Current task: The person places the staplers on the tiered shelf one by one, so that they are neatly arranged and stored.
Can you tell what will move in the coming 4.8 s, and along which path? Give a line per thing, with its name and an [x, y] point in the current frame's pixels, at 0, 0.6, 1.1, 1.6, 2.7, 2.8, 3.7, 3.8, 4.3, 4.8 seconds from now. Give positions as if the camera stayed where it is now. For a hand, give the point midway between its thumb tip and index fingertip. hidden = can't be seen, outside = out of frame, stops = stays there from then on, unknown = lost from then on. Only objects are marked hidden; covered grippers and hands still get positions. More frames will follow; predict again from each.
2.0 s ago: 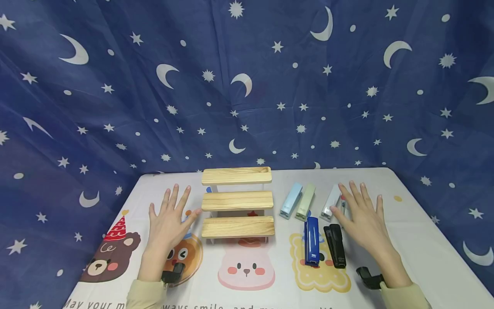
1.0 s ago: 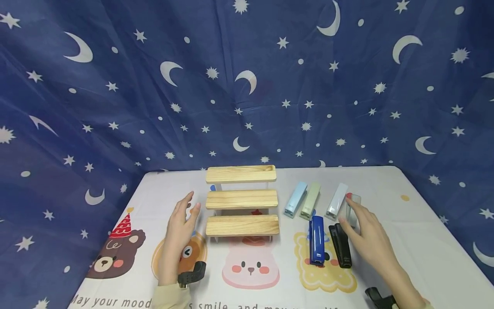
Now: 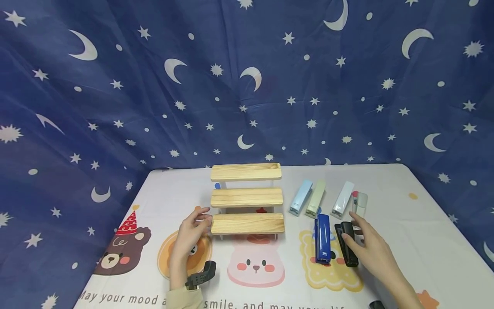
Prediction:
black stapler: [347, 243] [346, 242] [346, 242] [345, 241] [337, 212] [334, 209] [313, 184] [309, 182] [290, 171] [270, 163]
right hand: [346, 222] [346, 231] [346, 232] [346, 230] [339, 202] [337, 200] [316, 175] [312, 174] [292, 163] [271, 156]

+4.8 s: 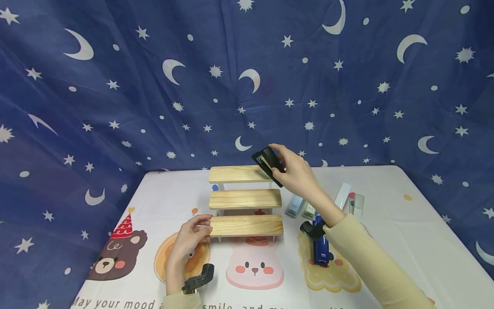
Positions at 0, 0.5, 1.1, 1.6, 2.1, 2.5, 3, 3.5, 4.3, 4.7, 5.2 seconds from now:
black stapler: [269, 165] [249, 159] [229, 160] [222, 167] stops
right hand: [271, 157] [251, 152] [230, 153] [221, 159] [219, 162] [219, 163] [224, 161] [241, 167] [282, 184] [301, 199] [320, 219]

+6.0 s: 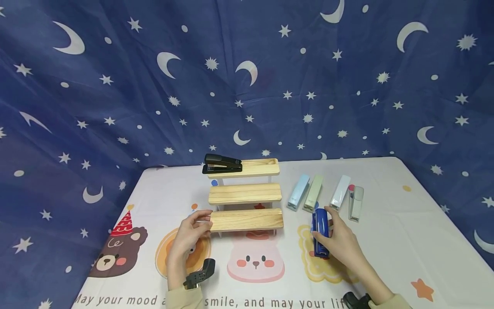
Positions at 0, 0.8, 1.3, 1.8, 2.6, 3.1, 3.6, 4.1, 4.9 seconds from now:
dark blue stapler: [321, 232] [323, 228] [323, 222] [317, 203] [297, 173] [284, 162] [268, 159] [261, 160] [260, 160]
right hand: [319, 219] [321, 217] [323, 211] [317, 195] [298, 168] [284, 158] [268, 152] [259, 153] [257, 154]

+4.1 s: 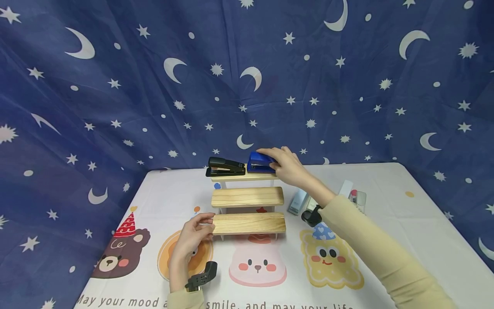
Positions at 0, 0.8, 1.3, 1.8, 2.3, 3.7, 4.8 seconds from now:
right hand: [262, 157] [260, 157] [265, 158] [277, 161] [299, 174] [361, 196] [363, 203]

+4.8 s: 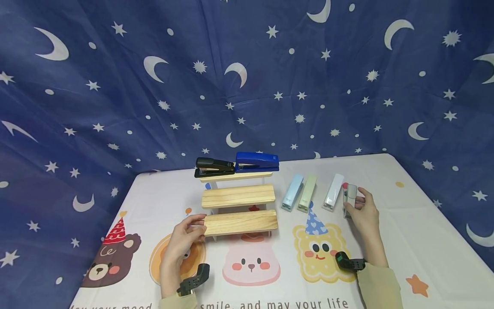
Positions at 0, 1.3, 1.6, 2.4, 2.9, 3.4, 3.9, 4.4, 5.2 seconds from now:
gray stapler: [350, 200] [354, 198] [354, 194] [345, 188] [331, 183] [313, 182] [288, 185] [262, 188] [232, 188]
right hand: [354, 196] [360, 195] [362, 190] [353, 183] [337, 179] [317, 178] [291, 181] [264, 185] [233, 183]

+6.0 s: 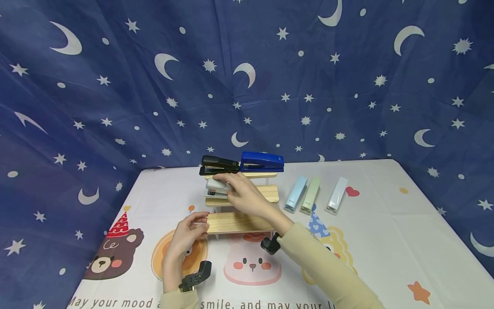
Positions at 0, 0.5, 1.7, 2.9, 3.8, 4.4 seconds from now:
right hand: [221, 185] [217, 186] [221, 187] [269, 187] [322, 186] [338, 186]

